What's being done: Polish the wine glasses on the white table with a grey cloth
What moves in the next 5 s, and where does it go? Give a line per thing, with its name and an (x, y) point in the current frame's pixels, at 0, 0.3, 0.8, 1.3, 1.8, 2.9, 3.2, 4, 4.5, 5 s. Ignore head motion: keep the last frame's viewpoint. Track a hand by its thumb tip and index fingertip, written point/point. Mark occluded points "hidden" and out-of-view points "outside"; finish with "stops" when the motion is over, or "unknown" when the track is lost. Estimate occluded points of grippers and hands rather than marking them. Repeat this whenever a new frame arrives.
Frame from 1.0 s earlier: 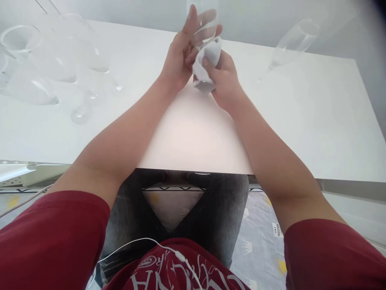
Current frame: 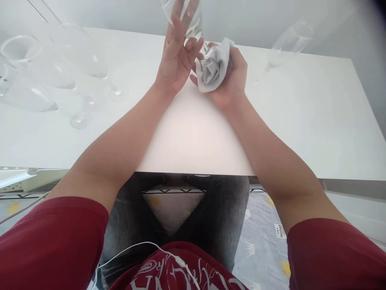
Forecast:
grey cloth: (213, 66) (235, 55) (228, 51) (232, 85) (244, 84) (211, 123) (218, 80) (231, 125) (236, 143) (246, 138)
clear wine glass: (187, 20) (200, 15) (194, 29) (197, 36) (204, 42) (193, 62) (205, 47) (229, 73) (276, 71) (289, 73)
left hand: (176, 10)/outside (185, 14)/outside (184, 10)/(195, 14) (194, 31)/(204, 15) (199, 56)/(210, 34) (175, 68)/(206, 70) (197, 55)/(219, 44) (224, 91)/(238, 71) (228, 70)/(235, 69) (229, 60)/(230, 70)
right hand: (226, 41)/(213, 46) (238, 34)/(222, 38) (235, 31)/(225, 25) (256, 46)/(244, 25) (241, 57)/(240, 48) (197, 86)/(189, 103) (220, 82)/(209, 73) (214, 122)/(201, 119) (237, 119)/(224, 110) (251, 115)/(239, 105)

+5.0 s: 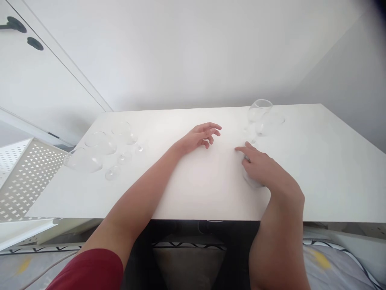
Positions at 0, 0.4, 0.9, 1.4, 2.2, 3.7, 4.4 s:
grey cloth: (250, 179) (248, 175) (146, 156) (188, 130) (204, 122) (199, 114) (203, 114)
clear wine glass: (125, 134) (125, 134) (125, 134) (185, 101) (188, 108) (194, 108) (196, 109)
left hand: (217, 129)/(221, 131) (207, 116)/(201, 130) (184, 109)/(177, 126) (188, 115)/(189, 115) (184, 105)/(186, 108) (188, 107)/(196, 103) (190, 107)/(192, 105)
right hand: (248, 159)/(237, 150) (244, 155)/(235, 147) (141, 155)/(129, 131) (183, 112)/(185, 114) (212, 111)/(216, 110) (203, 114)/(197, 115) (203, 118)/(202, 118)

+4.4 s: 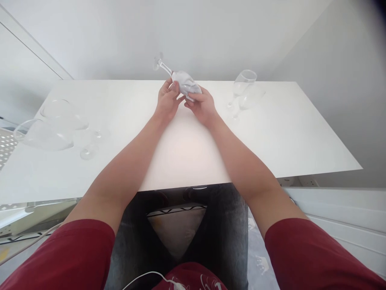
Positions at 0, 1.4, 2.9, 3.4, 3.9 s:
left hand: (172, 74)/(174, 74) (177, 73)/(183, 77) (176, 74)/(178, 71) (174, 73)/(176, 70) unknown
right hand: (187, 88)/(186, 89) (191, 81)/(185, 87) (188, 82)/(185, 84) (189, 82)/(186, 84) (182, 88)/(183, 89)

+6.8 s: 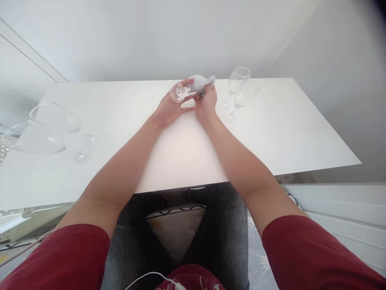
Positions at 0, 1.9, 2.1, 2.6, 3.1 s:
grey cloth: (201, 85) (185, 81) (182, 81) (194, 80) (190, 83)
clear wine glass: (193, 86) (182, 78) (181, 79) (185, 80) (183, 77)
left hand: (187, 86)/(190, 84) (180, 80)/(180, 88) (176, 79)/(179, 86) (180, 79)/(182, 84) (179, 78)/(174, 86)
right hand: (210, 73)/(200, 80) (184, 81)/(182, 88) (181, 81)/(184, 90) (205, 71)/(192, 77) (195, 71)/(184, 72)

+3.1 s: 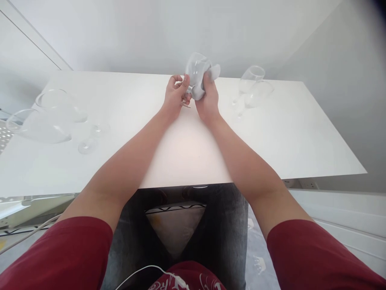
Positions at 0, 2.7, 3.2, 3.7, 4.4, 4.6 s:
grey cloth: (202, 79) (207, 80) (204, 80) (205, 82) (200, 80) (212, 79)
clear wine glass: (196, 72) (202, 81) (202, 81) (203, 84) (200, 82) (201, 79)
left hand: (191, 73)/(185, 82) (196, 80)/(195, 99) (199, 85)/(195, 98) (197, 85)/(194, 98) (193, 78)/(192, 98) (194, 79)/(192, 97)
right hand: (209, 66)/(197, 67) (218, 61)/(199, 71) (215, 63)/(198, 77) (218, 65)/(203, 71) (216, 64)/(193, 76) (202, 71)/(206, 68)

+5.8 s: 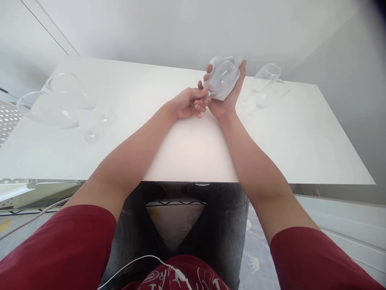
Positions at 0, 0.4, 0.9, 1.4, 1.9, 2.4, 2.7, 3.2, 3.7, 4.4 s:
grey cloth: (223, 77) (215, 77) (226, 76) (226, 76) (226, 78) (223, 82) (227, 76) (222, 83) (223, 80) (225, 77)
clear wine glass: (221, 79) (218, 70) (220, 59) (226, 66) (222, 78) (229, 69) (226, 75) (228, 69) (237, 67) (226, 72)
left hand: (210, 83)/(203, 97) (208, 75)/(204, 91) (205, 76)/(207, 82) (210, 70)/(205, 90) (209, 82)/(200, 86) (211, 79)/(207, 90) (209, 82)/(197, 93) (210, 77)/(202, 91) (208, 69)/(209, 96) (205, 74)/(201, 91)
right hand: (247, 52)/(219, 66) (233, 56)/(208, 81) (206, 70)/(205, 78) (217, 66)/(216, 62) (225, 65)/(219, 69) (223, 63)/(217, 63) (240, 58)/(226, 60) (206, 74)/(208, 84) unknown

